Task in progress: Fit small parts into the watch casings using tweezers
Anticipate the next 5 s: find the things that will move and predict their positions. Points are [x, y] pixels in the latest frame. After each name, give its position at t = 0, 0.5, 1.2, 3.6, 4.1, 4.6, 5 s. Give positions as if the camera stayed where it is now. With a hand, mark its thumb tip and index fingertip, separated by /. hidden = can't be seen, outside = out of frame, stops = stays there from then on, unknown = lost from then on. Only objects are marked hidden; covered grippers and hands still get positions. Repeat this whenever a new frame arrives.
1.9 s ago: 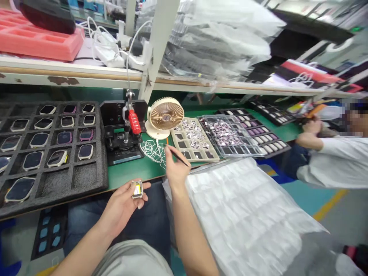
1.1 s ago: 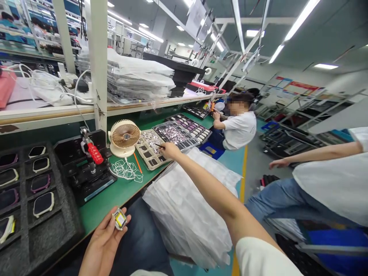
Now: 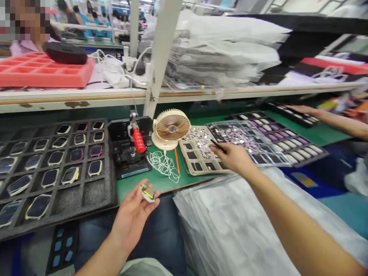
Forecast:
cream watch casing with yellow-taped battery: [148, 194] [149, 195] [150, 203] hidden hidden [171, 237] [159, 225]
black tweezers: [219, 146] [178, 224] [168, 215] outside [213, 259] [213, 250] [185, 260]
cream watch back cover: hidden hidden hidden hidden hidden [185, 227] [163, 226]
left hand: [143, 189]/[146, 182] [144, 194]/[144, 186] [149, 209]/[144, 194] unknown
right hand: [211, 151]/[210, 150] [163, 210]/[158, 207] [157, 211]/[157, 202] outside [195, 268]/[192, 255] [183, 245]/[180, 229] [168, 239]/[166, 230]

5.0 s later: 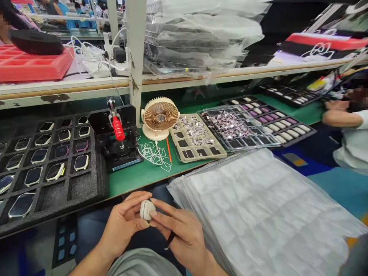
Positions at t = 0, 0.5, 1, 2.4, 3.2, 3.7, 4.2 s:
cream watch casing with yellow-taped battery: [145, 210] [144, 203] [140, 204] [131, 178] hidden hidden hidden
closed cream watch casing: hidden hidden hidden hidden [140, 153] [107, 176] [45, 203]
black tweezers: [170, 238] [157, 234] [151, 222] [119, 168] [155, 161] [127, 184] hidden
cream watch back cover: [149, 210] [145, 202] [141, 202] [131, 177] hidden hidden hidden
left hand: [150, 223]/[147, 197] [147, 213]/[144, 191] [137, 202]/[138, 194] [128, 180]/[131, 171] [124, 167]/[130, 157] [130, 156]/[127, 150] [128, 160]/[125, 150]
right hand: [155, 221]/[151, 213] [159, 216]/[147, 207] [143, 211]/[142, 213] [123, 156]/[119, 157] [152, 156]/[140, 147] [116, 181]/[109, 168] [88, 126]/[90, 129]

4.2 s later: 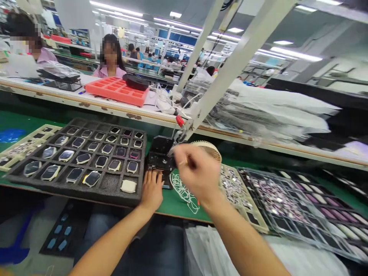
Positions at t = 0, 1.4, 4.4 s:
left hand: [161, 181]/[162, 171] [194, 236]/[196, 231] unknown
right hand: [176, 151]/[172, 152] outside unknown

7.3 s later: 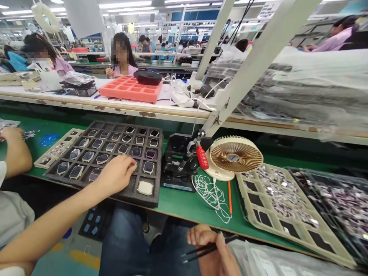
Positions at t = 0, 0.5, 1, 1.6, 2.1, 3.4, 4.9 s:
cream watch casing with yellow-taped battery: hidden [114, 177] [150, 207] [175, 227] [176, 225] [178, 224] [183, 229]
black tweezers: [208, 248] [200, 236] [192, 225] outside [211, 246] [193, 237] [222, 273]
left hand: [132, 164]/[132, 166] [115, 182]/[114, 174] [147, 204]/[144, 189] [174, 227]/[173, 208] [174, 226]/[173, 209] [175, 224]/[176, 211] [188, 233]/[187, 219]

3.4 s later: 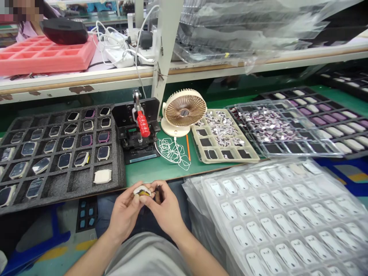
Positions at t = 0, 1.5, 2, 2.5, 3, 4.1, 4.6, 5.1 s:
cream watch casing with yellow-taped battery: [143, 192] [145, 196] [149, 196] [151, 193] [155, 193] [162, 197] [162, 199] [168, 207]
black tweezers: [158, 196] [177, 216] [183, 223] [190, 223] [189, 163] [240, 143] [247, 144] [194, 205]
left hand: [139, 195]/[140, 181] [149, 197]/[150, 184] [154, 194]/[154, 183] [150, 189]/[152, 182] [159, 191]/[158, 187] [167, 200]/[165, 192] [165, 202]/[163, 194] [168, 207]/[174, 204]
right hand: [141, 196]/[150, 190] [158, 205]/[153, 200] [162, 209]/[157, 201] [168, 209]/[166, 206] [181, 156]/[180, 155] [232, 149]/[237, 152] [237, 146]/[231, 149] [181, 206]/[176, 202]

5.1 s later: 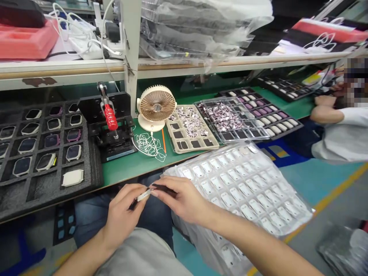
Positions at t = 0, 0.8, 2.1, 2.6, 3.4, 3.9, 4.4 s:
cream watch casing with yellow-taped battery: [144, 195] [139, 198] [147, 199] [143, 199] [129, 196] stops
black tweezers: [164, 189] [147, 212] [189, 174] [170, 197] [148, 216] [146, 222] [141, 205]
cream watch back cover: hidden hidden hidden [157, 187] [131, 195] [129, 198] [128, 195]
left hand: [144, 196]/[149, 192] [140, 199]/[146, 193] [151, 195]/[151, 193] [137, 192]/[145, 185] [125, 201]/[126, 184] [128, 204]/[124, 188] [124, 194]/[122, 188]
right hand: [153, 192]/[150, 190] [155, 199]/[143, 199] [189, 177]/[192, 176] [162, 195]/[160, 191] [135, 206]/[129, 202] [137, 207]/[130, 203] [132, 203]/[133, 197]

